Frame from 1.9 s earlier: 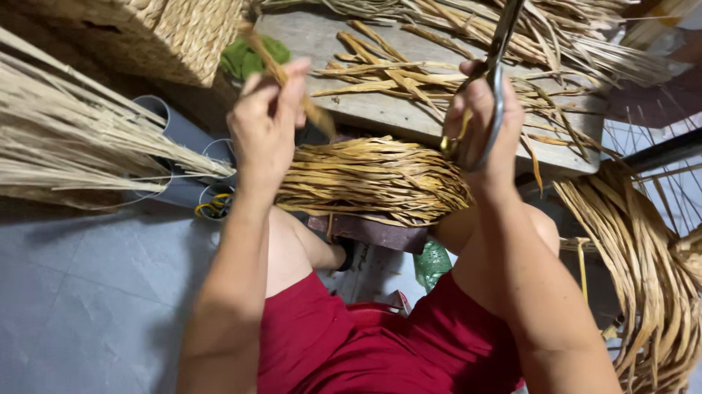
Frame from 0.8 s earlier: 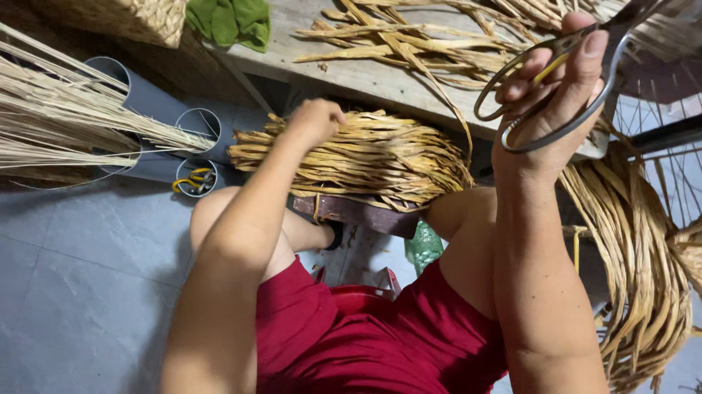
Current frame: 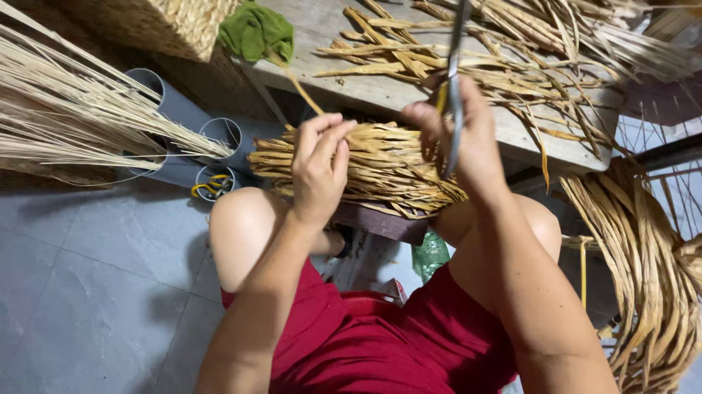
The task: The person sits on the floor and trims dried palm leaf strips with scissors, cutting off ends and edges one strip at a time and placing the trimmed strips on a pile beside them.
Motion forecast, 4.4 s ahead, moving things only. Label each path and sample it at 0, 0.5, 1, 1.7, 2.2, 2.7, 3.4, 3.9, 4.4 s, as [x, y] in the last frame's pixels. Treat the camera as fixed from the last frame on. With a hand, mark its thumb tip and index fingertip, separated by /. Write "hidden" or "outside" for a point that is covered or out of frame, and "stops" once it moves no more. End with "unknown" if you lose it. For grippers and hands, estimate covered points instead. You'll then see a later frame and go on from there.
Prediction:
large metal scissors: [453, 79] [385, 98] [406, 115] [417, 139] [413, 136] [377, 191] [382, 154] [413, 128] [406, 130]
flat tan leaf strip with curled tip: [327, 120] [339, 173] [351, 213] [366, 243] [280, 204] [270, 208] [305, 218] [287, 213] [278, 213]
left hand: [343, 139]/[348, 122] [354, 208]/[368, 207] [357, 263]/[371, 271] [365, 288]/[377, 298] [283, 214]/[277, 196] [275, 213]/[276, 196] [299, 239]/[303, 219] [276, 238]/[281, 219] [256, 249]/[259, 231]
right hand: [414, 109]/[427, 88] [374, 146]/[372, 118] [408, 155]/[392, 122] [425, 180]/[407, 151] [426, 190]/[402, 158] [381, 228]/[360, 193] [380, 194]/[376, 154] [393, 166]/[406, 121] [392, 169]/[403, 124]

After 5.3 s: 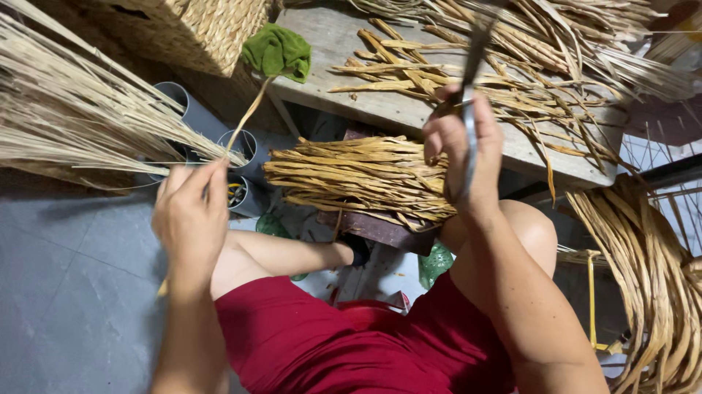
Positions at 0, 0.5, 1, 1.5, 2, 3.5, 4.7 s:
large metal scissors: [465, 96] [570, 58] [537, 52] [493, 68] [463, 81] [354, 169] [387, 153]
long golden leaf strip with wide end: hidden hidden hidden [349, 123] [358, 169] [323, 207] [341, 209]
left hand: [222, 169]/[225, 158] [438, 33]/[430, 12] [371, 129]/[372, 123] [367, 136]/[368, 130] [364, 177]/[364, 165] [286, 176]/[292, 159] [327, 175]/[331, 157]
right hand: [441, 117]/[443, 96] [557, 76]/[537, 62] [529, 64]/[507, 56] [468, 75]/[468, 65] [429, 103]/[440, 87] [350, 208]/[351, 158] [365, 191]/[375, 144]

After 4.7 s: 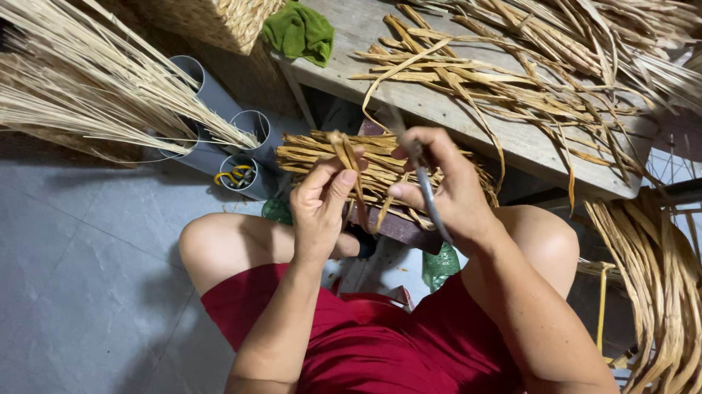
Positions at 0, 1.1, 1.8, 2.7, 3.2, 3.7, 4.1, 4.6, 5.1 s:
large metal scissors: [416, 153] [373, 178] [341, 214] [320, 277] [384, 167] [366, 186] [439, 123] [608, 105] [656, 121]
long golden leaf strip with wide end: [362, 208] [362, 229] [319, 216] [338, 228] [294, 242] [266, 291] [267, 313] [378, 19] hidden
left hand: [351, 171]/[355, 153] [343, 177]/[344, 169] [229, 195]/[224, 176] [338, 161]/[350, 151] [293, 182]/[302, 168] [280, 224]/[290, 208] [252, 209]/[248, 188] [271, 10]/[313, 5] outside
right hand: [389, 192]/[403, 142] [360, 213]/[379, 172] [347, 233]/[338, 204] [347, 286]/[319, 266] [367, 198]/[380, 159] [356, 214]/[358, 195] [419, 146]/[418, 137] [591, 131]/[559, 111] [626, 148]/[600, 117]

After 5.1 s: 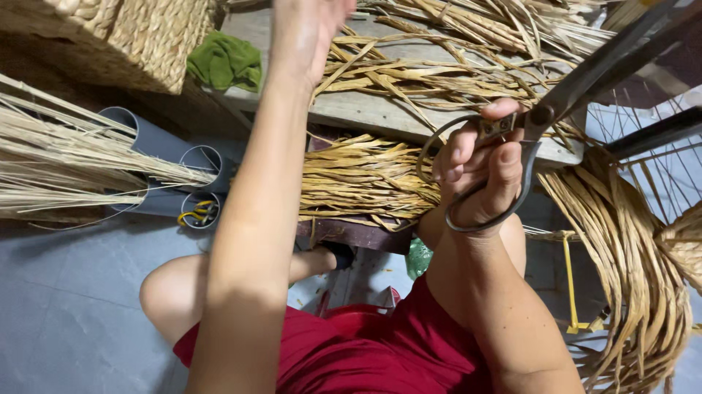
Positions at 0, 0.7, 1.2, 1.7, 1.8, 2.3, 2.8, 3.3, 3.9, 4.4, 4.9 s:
large metal scissors: [537, 120] [481, 99] [311, 173] [289, 215] [295, 194] [298, 187] [294, 203] [281, 206] [247, 273] [297, 202] [282, 219]
thin curved tan leaf strip: [335, 77] [304, 105] [287, 178] [216, 166] [219, 170] [251, 199] [223, 216] [110, 283] [271, 238] [245, 237] [229, 222]
left hand: outside [308, 103]/[320, 98] [256, 175]/[269, 148] [153, 181]/[168, 155] [164, 189]/[176, 167] [223, 207]/[227, 191] [176, 221]/[182, 210] outside [244, 206]/[263, 191] [211, 207]/[217, 188] [223, 218]/[222, 212]
right hand: [515, 152]/[492, 122] [434, 118]/[452, 87] [304, 225]/[297, 189] [289, 242]/[290, 221] [287, 226]/[291, 193] [302, 232]/[296, 182] [283, 244]/[279, 204] [300, 228]/[288, 198] [277, 287]/[241, 264] [295, 243]/[302, 194] [287, 264]/[286, 214]

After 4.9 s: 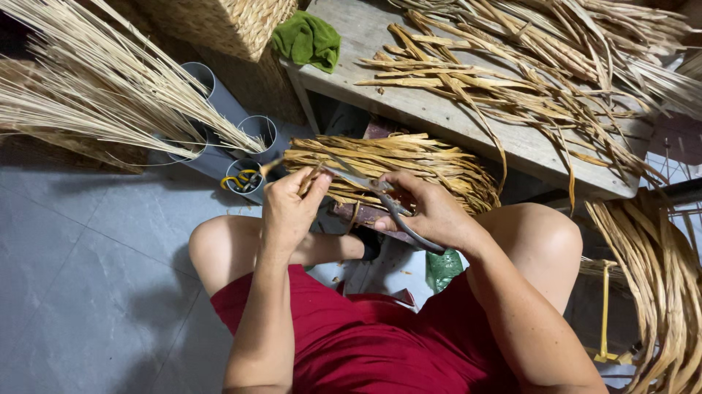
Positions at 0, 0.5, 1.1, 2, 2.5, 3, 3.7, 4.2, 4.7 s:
large metal scissors: [378, 187] [374, 195] [466, 123] [662, 127] [577, 123] [569, 121] [567, 119] [574, 116] [564, 143]
thin curved tan leaf strip: [298, 188] [308, 187] [264, 123] hidden hidden hidden hidden hidden hidden
left hand: [325, 175]/[322, 171] [324, 180]/[321, 169] [270, 87]/[293, 79] [431, 117]/[444, 91] [397, 255]/[395, 247] [393, 255]/[388, 252] [394, 210]/[415, 205] [429, 231]/[437, 229] [324, 145]/[326, 141]
right hand: [378, 228]/[379, 184] [371, 226]/[373, 198] [440, 154]/[444, 137] [645, 132]/[617, 114] [561, 119]/[545, 108] [558, 119]/[536, 108] [557, 115]/[533, 108] [571, 111]/[540, 104] [581, 116]/[544, 128]

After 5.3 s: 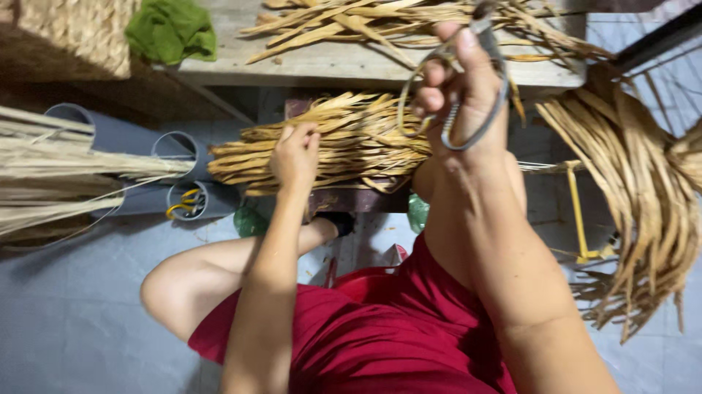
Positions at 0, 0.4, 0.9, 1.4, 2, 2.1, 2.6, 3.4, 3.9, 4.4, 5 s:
large metal scissors: [480, 24] [382, 58] [329, 128] [322, 154] [309, 186] [308, 170] [317, 164] [309, 162] [307, 169] [307, 177] [299, 198]
golden-brown dried leaf strip: [313, 123] [305, 161] [332, 201] [299, 197] [233, 194] [238, 195] [280, 202] [291, 201] [293, 205] [288, 209] [192, 241]
left hand: [317, 133]/[315, 128] [305, 167]/[301, 158] [344, 219]/[348, 217] [284, 192]/[299, 172] [189, 177]/[201, 150] [212, 179]/[217, 153] [289, 192]/[274, 174] [292, 185]/[259, 159] [290, 190]/[255, 158] [286, 198]/[251, 167] [89, 277]/[91, 255]
right hand: [472, 34]/[446, 31] [357, 113]/[360, 87] [323, 174]/[323, 145] [316, 199]/[309, 165] [315, 220]/[304, 182] [310, 213]/[303, 165] [314, 205]/[313, 159] [306, 206]/[312, 151] [305, 212]/[310, 163] [303, 215]/[304, 171] [311, 217]/[297, 192]

